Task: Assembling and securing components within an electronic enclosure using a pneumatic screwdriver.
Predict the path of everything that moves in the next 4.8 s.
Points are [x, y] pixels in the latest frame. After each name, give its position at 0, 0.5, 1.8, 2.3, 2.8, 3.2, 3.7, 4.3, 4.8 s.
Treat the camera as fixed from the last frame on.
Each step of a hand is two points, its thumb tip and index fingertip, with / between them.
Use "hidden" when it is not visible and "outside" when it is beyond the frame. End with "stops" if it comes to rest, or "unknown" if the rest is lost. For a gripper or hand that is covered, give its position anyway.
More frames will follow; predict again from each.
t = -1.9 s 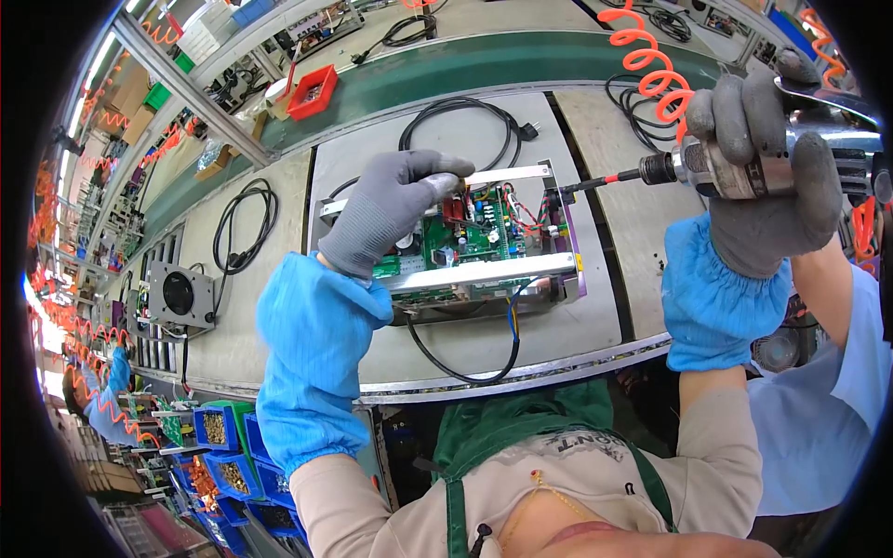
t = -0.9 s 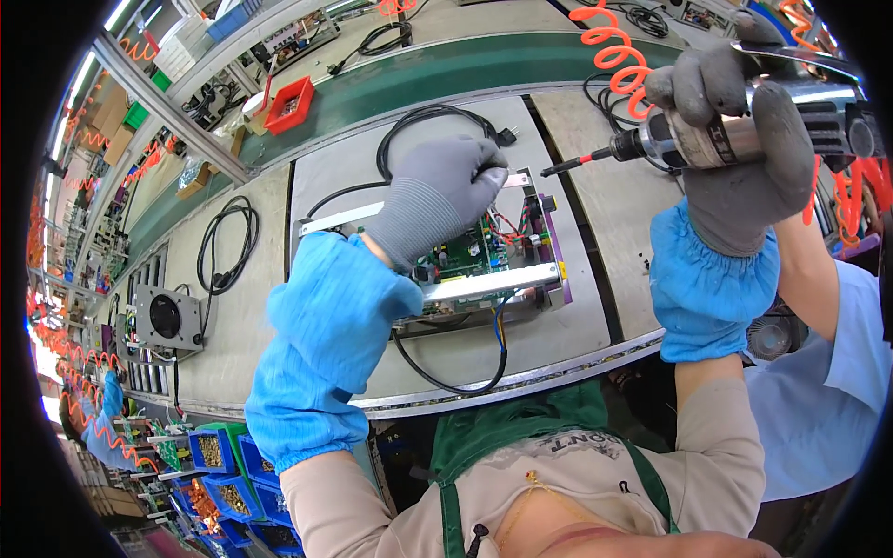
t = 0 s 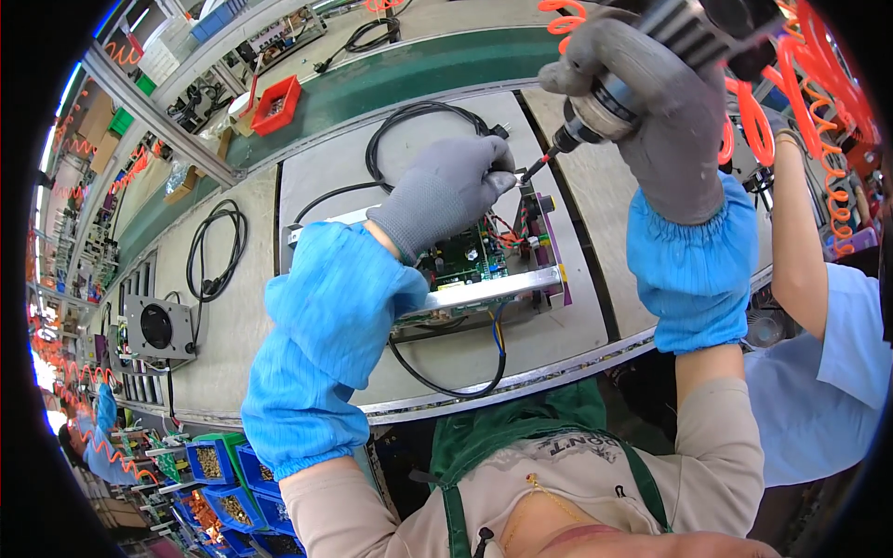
silver pneumatic screwdriver: [635, 86] [545, 59] [545, 59] [614, 88] [691, 136] [731, 331] [727, 359] [735, 359] [755, 377]
black power cord with yellow and blue wires: [501, 352] [501, 352] [501, 352] [501, 352] [501, 352] [501, 352] [501, 352] [500, 337] [523, 339]
left hand: [505, 181]/[500, 171] [500, 183]/[500, 175] [507, 176]/[502, 165] [268, 409]/[270, 400] [344, 459]/[339, 453] [522, 360]/[489, 307] [554, 365]/[528, 323] [497, 321]/[502, 316] [517, 334]/[522, 318]
right hand: [624, 52]/[582, 46] outside outside unknown

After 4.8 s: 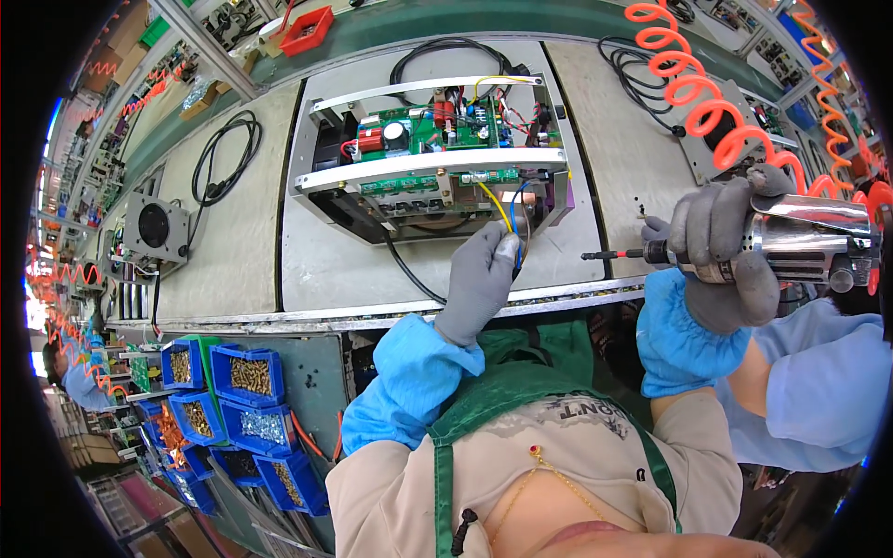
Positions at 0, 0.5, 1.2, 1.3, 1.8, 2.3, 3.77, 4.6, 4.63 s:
silver pneumatic screwdriver: [760, 248] [749, 226] [616, 103] [623, 111] [699, 135] [812, 187] [687, 35] [686, 9] [695, 18]
black power cord with yellow and blue wires: [515, 244] [505, 192] [526, 180] [524, 183] [515, 200] [506, 216] [523, 210] [526, 243] [526, 244]
left hand: [510, 238]/[517, 227] [508, 211]/[508, 206] [525, 194]/[515, 180] [536, 169]/[522, 149] [562, 90]/[557, 84] [560, 156]/[577, 151] [576, 146]/[600, 142] [594, 147]/[597, 129] [593, 147]/[596, 128]
right hand: [749, 261]/[755, 148] [692, 250]/[701, 149] [599, 172]/[572, 134] [601, 181]/[575, 150] [648, 191]/[639, 120] unknown

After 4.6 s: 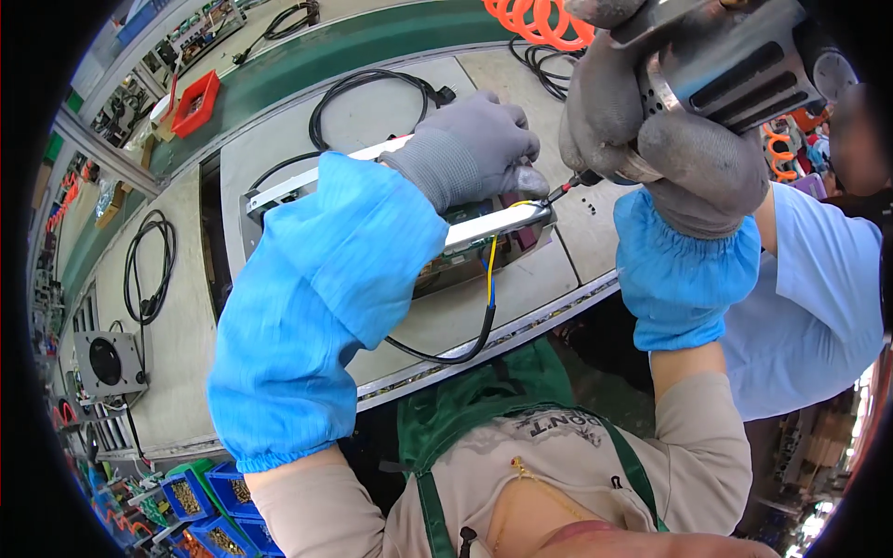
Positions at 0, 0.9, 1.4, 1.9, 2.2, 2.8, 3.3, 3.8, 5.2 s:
silver pneumatic screwdriver: [691, 84] [703, 120] [709, 119] [703, 123] [693, 119] [678, 118] [676, 120] [655, 117] [549, 380]
black power cord with yellow and blue wires: [491, 304] [495, 305] [498, 303] [503, 301] [507, 300] [500, 299] [498, 289] [365, 388] [365, 388]
left hand: [532, 183]/[528, 159] [522, 178]/[518, 154] [521, 177]/[521, 154] [529, 179]/[525, 150] [533, 177]/[528, 148] [522, 196]/[521, 189] [522, 181]/[527, 176] [292, 269]/[253, 215] [321, 458]/[314, 450]
right hand: [669, 122]/[594, 9] [725, 91]/[676, 23] [726, 85]/[688, 36] [727, 94]/[687, 34] [726, 96]/[680, 34] [695, 88]/[653, 51] [700, 88]/[654, 33] [678, 74]/[622, 52] unknown

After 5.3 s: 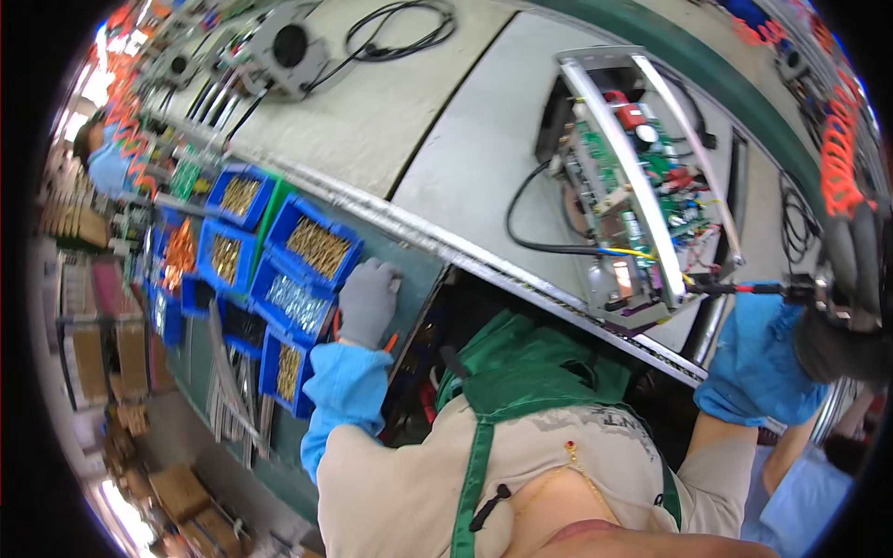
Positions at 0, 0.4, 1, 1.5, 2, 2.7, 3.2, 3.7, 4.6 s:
silver pneumatic screwdriver: [844, 296] [857, 235] [855, 226] [870, 180] [823, 75] [776, 18] outside outside [792, 43]
open metal enclosure with green circuit board: [639, 184] [639, 184] [639, 184] [625, 193] [611, 220] [620, 234] [626, 227] [637, 218] [660, 193]
left hand: [403, 278]/[402, 268] [584, 164]/[602, 160] [623, 170]/[640, 169] [656, 67]/[637, 34] [642, 112]/[613, 75] [654, 115]/[620, 85] [649, 115]/[625, 87] [647, 114]/[624, 74] [394, 269]/[389, 266]

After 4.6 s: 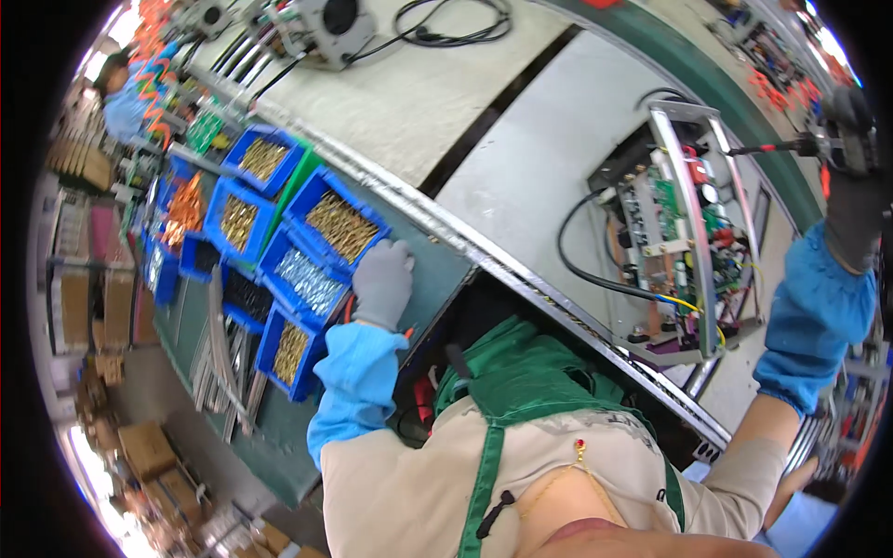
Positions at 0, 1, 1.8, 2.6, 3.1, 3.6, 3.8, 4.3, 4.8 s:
silver pneumatic screwdriver: [837, 144] [837, 186] [806, 104] [780, 89] [748, 65] [785, 108] [800, 126] [809, 140] [784, 121]
open metal enclosure with green circuit board: [677, 230] [677, 230] [677, 234] [679, 236] [679, 238] [689, 250] [694, 261] [701, 263] [701, 266]
left hand: [409, 262]/[403, 258] [633, 177]/[632, 146] [657, 176]/[646, 112] [658, 175]/[651, 116] [659, 177]/[654, 121] [675, 195]/[675, 139] [678, 201]/[680, 148] [685, 205]/[688, 153] [685, 210]/[695, 157]

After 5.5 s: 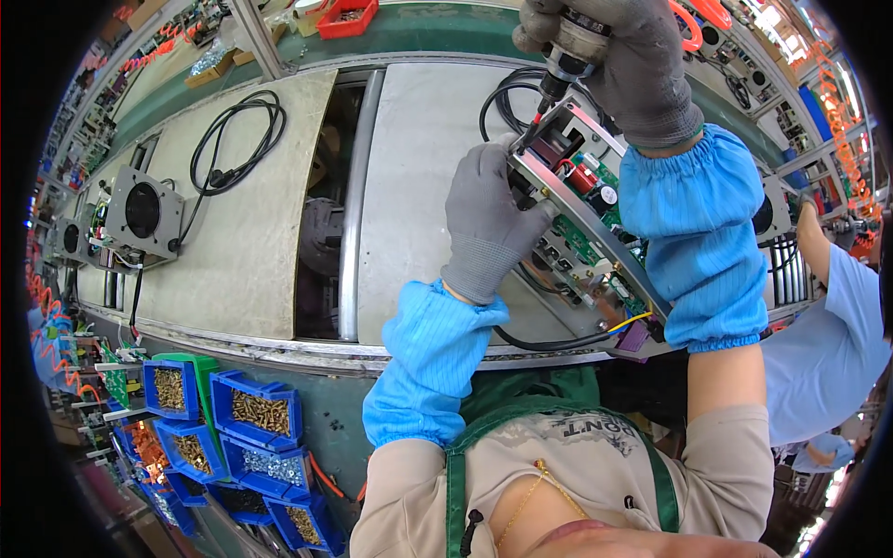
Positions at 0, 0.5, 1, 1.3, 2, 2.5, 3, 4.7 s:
silver pneumatic screwdriver: [579, 42] [539, 58] [821, 350] [804, 393] [647, 323] [542, 317] [575, 344] [617, 308]
open metal enclosure with green circuit board: [586, 230] [574, 211] stops
black power cord with yellow and blue wires: [606, 335] [606, 335] [571, 311] [591, 295] [540, 283] stops
left hand: [545, 202]/[517, 142] [533, 212]/[494, 153] [575, 351]/[583, 308] [598, 320]/[595, 280] [605, 373]/[606, 322] [542, 360]/[533, 333] [560, 377]/[560, 344] [497, 301]/[478, 268]
right hand: outside outside [865, 368]/[882, 313] [802, 426]/[841, 367] [623, 353]/[633, 311] [680, 266]/[685, 255] [624, 376]/[610, 315] [566, 318]/[578, 290]

